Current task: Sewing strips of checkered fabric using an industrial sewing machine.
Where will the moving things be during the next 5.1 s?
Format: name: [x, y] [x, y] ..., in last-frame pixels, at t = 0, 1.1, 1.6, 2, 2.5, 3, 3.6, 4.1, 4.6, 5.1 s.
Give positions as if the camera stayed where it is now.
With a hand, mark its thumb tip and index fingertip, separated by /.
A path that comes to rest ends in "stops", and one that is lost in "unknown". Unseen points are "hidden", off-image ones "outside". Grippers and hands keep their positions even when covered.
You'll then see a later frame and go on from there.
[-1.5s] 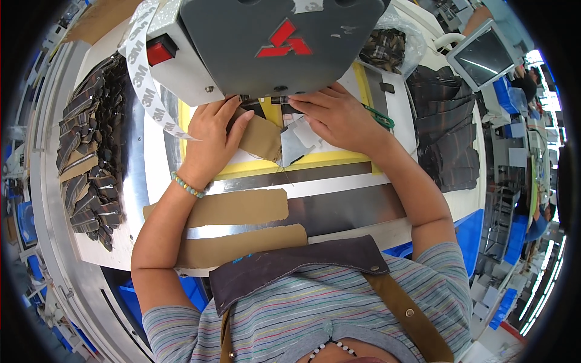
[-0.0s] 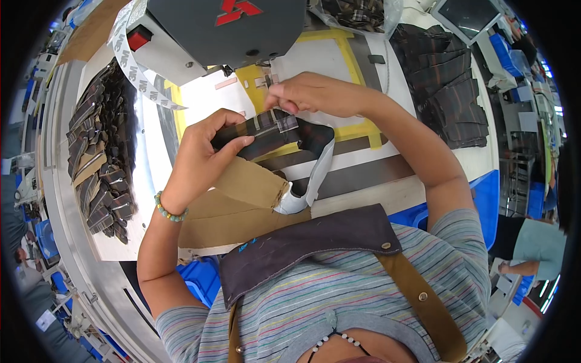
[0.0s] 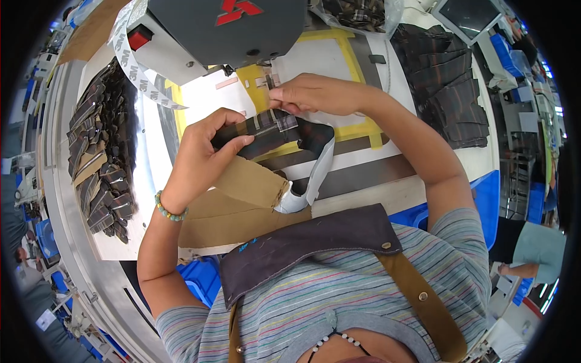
sewn loop of checkered, tan and grey fabric: [275, 159] [437, 137] hidden hidden hidden hidden hidden hidden hidden hidden
tan fabric strip: [211, 203] [211, 203] [246, 160] [248, 155] [248, 159] [113, 166] [218, 114] [218, 115] [218, 116] [222, 110]
left hand: [244, 139]/[241, 129] [257, 175]/[253, 122] [264, 181]/[252, 129] [260, 167]/[245, 121] [246, 157]/[241, 144] [122, 165]/[123, 168] [228, 98]/[231, 92] [224, 94]/[226, 90] [226, 92]/[229, 87] [217, 97]/[216, 83]
right hand: [280, 98]/[285, 108] [472, 129]/[463, 113] [438, 142]/[433, 117] [288, 159]/[281, 137] [282, 147]/[282, 139] [294, 111]/[283, 73] [302, 65]/[297, 48] [308, 65]/[298, 56] [305, 69]/[299, 65] [294, 110]/[277, 94]

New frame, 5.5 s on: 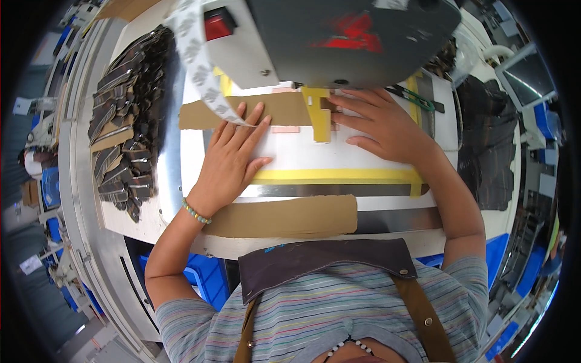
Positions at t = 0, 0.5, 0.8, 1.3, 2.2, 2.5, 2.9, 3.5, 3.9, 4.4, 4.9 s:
tan fabric strip: [254, 111] [202, 119] stops
checkered strip with zipper: hidden [104, 112] [109, 115] [131, 120] [274, 192] [276, 191] [255, 114] [272, 116] [273, 113] [267, 109] [263, 112]
left hand: [264, 159]/[267, 119] [112, 133]/[109, 116] [119, 140]/[121, 125] [116, 135]/[121, 116] [319, 200]/[311, 189] [311, 188]/[306, 183] [242, 105]/[237, 104] [276, 105]/[269, 101] [279, 95]/[276, 87] [288, 128]/[291, 104] [292, 146]/[297, 109]
right hand: [350, 141]/[336, 118] [365, 126]/[350, 105] [364, 125]/[351, 108] [370, 123]/[356, 109] [327, 205]/[321, 186] [324, 188]/[324, 184] [354, 131]/[347, 116] [345, 145]/[333, 120] stops

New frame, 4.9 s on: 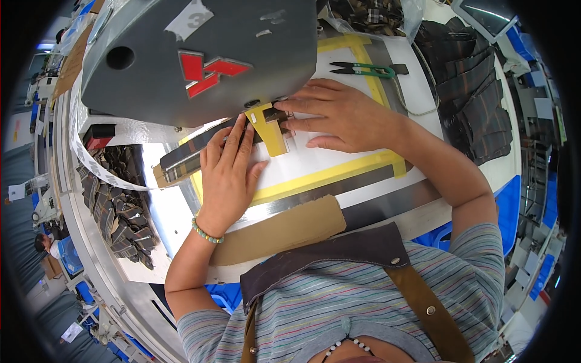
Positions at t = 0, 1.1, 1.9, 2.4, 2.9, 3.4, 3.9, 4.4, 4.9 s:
left hand: [258, 163]/[248, 127] [241, 159]/[240, 132] [247, 171]/[256, 141] [249, 167]/[254, 138] [247, 166]/[247, 138] [253, 170]/[251, 131] [255, 168]/[248, 129] [245, 169]/[248, 134] [248, 169]/[248, 135]
right hand: [309, 145]/[289, 126] [286, 146]/[272, 126] [312, 148]/[293, 132] [313, 151]/[293, 130] [313, 149]/[292, 130] stops

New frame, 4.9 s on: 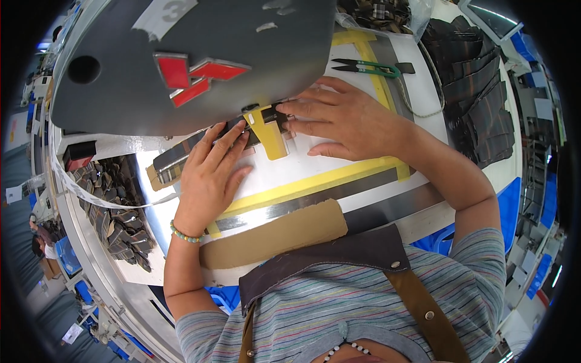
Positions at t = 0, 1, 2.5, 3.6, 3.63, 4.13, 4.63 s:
left hand: [245, 171]/[244, 136] [256, 173]/[247, 131] stops
right hand: [311, 152]/[292, 126] [314, 161]/[292, 130] [383, 204]/[353, 189] [317, 135]/[294, 121] stops

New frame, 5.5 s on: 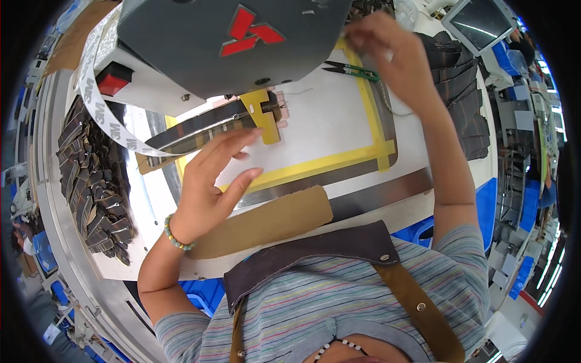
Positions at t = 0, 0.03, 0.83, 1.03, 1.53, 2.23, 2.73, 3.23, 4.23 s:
small checkered fabric tab: [340, 53] [340, 53] [272, 104] [263, 100] [268, 101] [265, 101] [268, 100] [270, 99] [275, 98]
left hand: [257, 167]/[259, 131] [261, 166]/[265, 132] [248, 139]/[251, 119] [249, 140]/[253, 116] [262, 147]/[263, 107] [261, 145]/[259, 108] [262, 145]/[264, 109] [262, 123]/[264, 88] [258, 139]/[265, 101]
right hand: [355, 40]/[349, 27] [340, 67]/[332, 52] [299, 120]/[288, 111] [288, 111]/[282, 104] [290, 112]/[287, 107] [297, 127]/[282, 107] [296, 126]/[282, 102] [295, 95]/[293, 67] [312, 116]/[307, 90]

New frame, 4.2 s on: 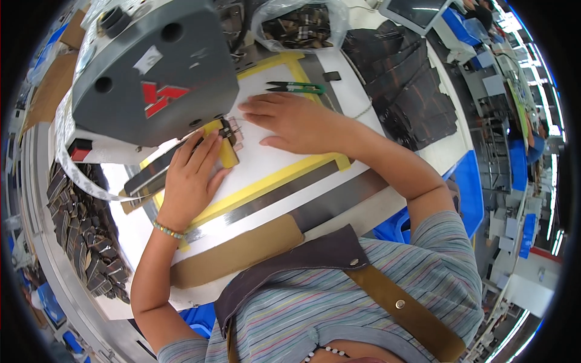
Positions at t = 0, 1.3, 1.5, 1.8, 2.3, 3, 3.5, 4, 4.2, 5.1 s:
dark checkered fabric strip: hidden [394, 97] [394, 81] [307, 116] [292, 109] [282, 111] [296, 105] [294, 104] [298, 100] [299, 78]
left hand: [221, 171]/[219, 136] [227, 191]/[228, 170] [228, 188]/[231, 168] [228, 168]/[228, 153] [234, 170]/[230, 140] [237, 168]/[230, 139] [231, 171]/[230, 137] [226, 167]/[225, 138] [214, 159]/[219, 136] [201, 141]/[204, 124]
right hand: [265, 141]/[256, 117] [382, 82]/[380, 77] [387, 64]/[389, 61] [276, 117]/[275, 110] [243, 110]/[245, 107] [266, 122]/[246, 128] [271, 131]/[245, 141] [268, 132]/[245, 138] [265, 133]/[244, 138] [251, 114]/[236, 112]

